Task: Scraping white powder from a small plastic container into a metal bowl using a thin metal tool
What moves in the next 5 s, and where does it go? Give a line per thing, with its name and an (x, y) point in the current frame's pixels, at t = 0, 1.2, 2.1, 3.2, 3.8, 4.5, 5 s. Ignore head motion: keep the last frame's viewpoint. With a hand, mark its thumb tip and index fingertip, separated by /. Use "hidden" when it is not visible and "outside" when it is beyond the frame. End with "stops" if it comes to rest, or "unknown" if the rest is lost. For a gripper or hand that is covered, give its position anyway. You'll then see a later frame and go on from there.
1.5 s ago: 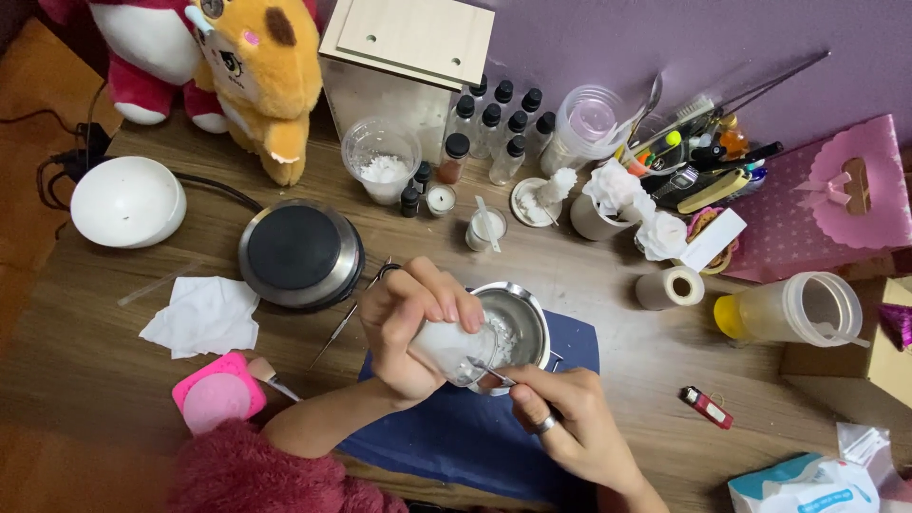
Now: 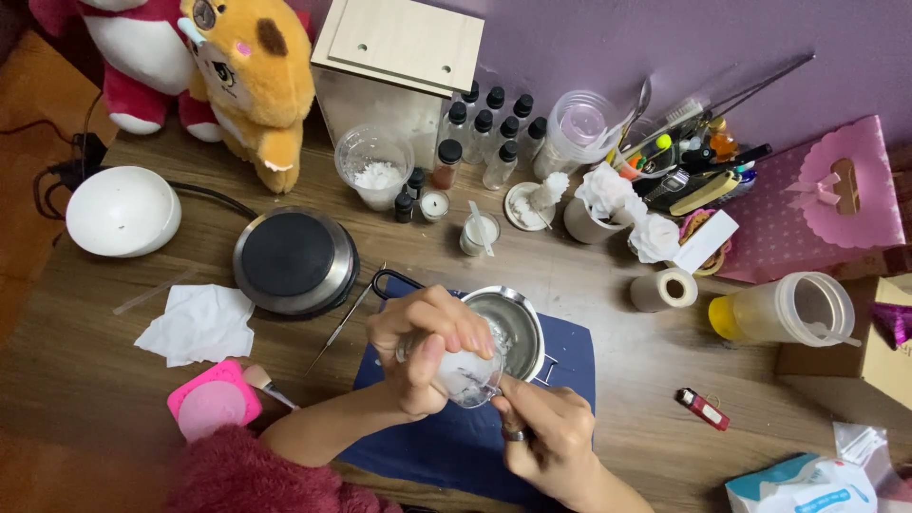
small clear cup with white contents: (459, 370) (468, 346) (467, 344) (494, 347) (492, 354) hidden hidden
thin metal scraping tool: (487, 388) (491, 362) (492, 363) (548, 359) (539, 363) (548, 369) (550, 364)
left hand: (445, 335)/(460, 350) (481, 295)/(481, 325) (484, 293)/(480, 321) (531, 370)/(525, 345) (513, 371)/(488, 364) (533, 368)/(479, 363) (530, 362)/(501, 370)
right hand: (504, 401)/(491, 383) (502, 378)/(509, 361) (503, 377)/(509, 359) (564, 366)/(574, 376) (552, 376)/(557, 383) (558, 382)/(565, 384) (565, 380)/(563, 375)

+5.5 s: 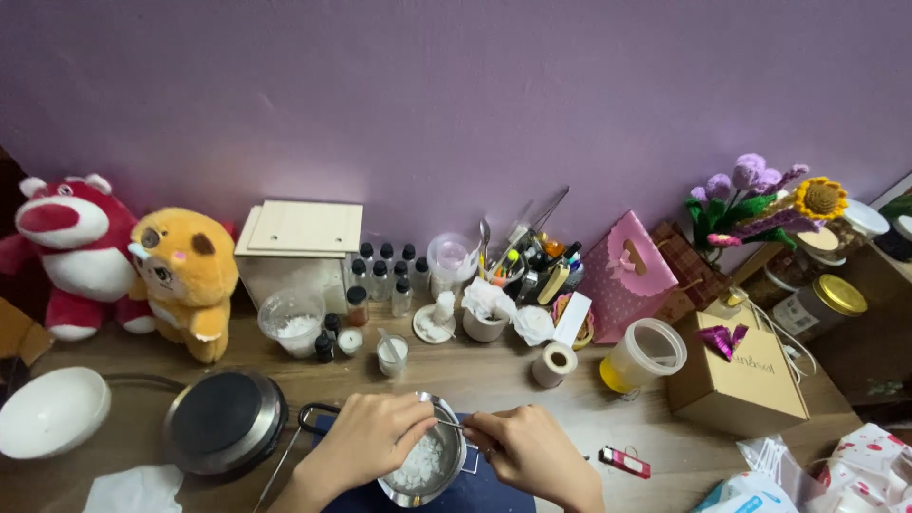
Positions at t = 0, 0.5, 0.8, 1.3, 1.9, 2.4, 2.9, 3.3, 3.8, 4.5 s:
small clear cup with white contents: hidden hidden hidden hidden hidden (333, 396) (335, 430) (337, 427) (344, 425) (362, 433)
thin metal scraping tool: (456, 425) (451, 426) (451, 425) (478, 405) (481, 406) (433, 427) (406, 462) (402, 448) (404, 456) (407, 463)
left hand: (432, 423)/(417, 428) (426, 415)/(401, 436) (412, 408)/(397, 433) (403, 436)/(381, 448) (413, 428)/(399, 444) (307, 348)/(315, 368) (299, 392)/(317, 417) (300, 401)/(321, 421) (310, 408)/(326, 426) (337, 396)/(352, 419)
right hand: (470, 436)/(473, 438) (470, 439)/(466, 433) (473, 439)/(466, 432) (496, 420)/(487, 408) (495, 422)/(487, 407) (460, 446)/(435, 420) (421, 465)/(406, 449) (419, 456)/(403, 436) (433, 453)/(407, 443) (427, 465)/(417, 446)

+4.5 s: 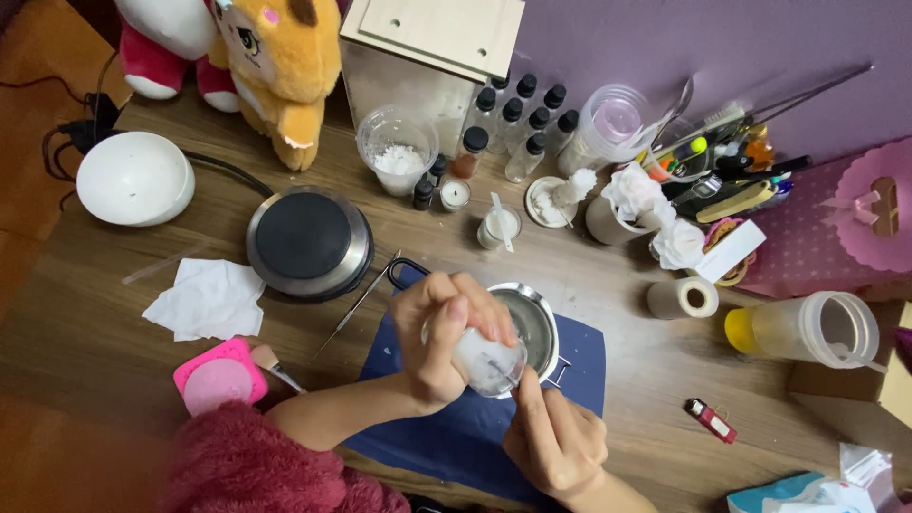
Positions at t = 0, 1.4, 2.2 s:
small clear cup with white contents: (484, 358) (482, 355) (518, 365)
thin metal scraping tool: (509, 380) (508, 371) (591, 380)
left hand: (462, 301)/(471, 330) (501, 279)/(488, 319) (575, 381)/(566, 380)
right hand: (533, 393)/(525, 366) (534, 381)/(525, 355) (646, 387)/(614, 369)

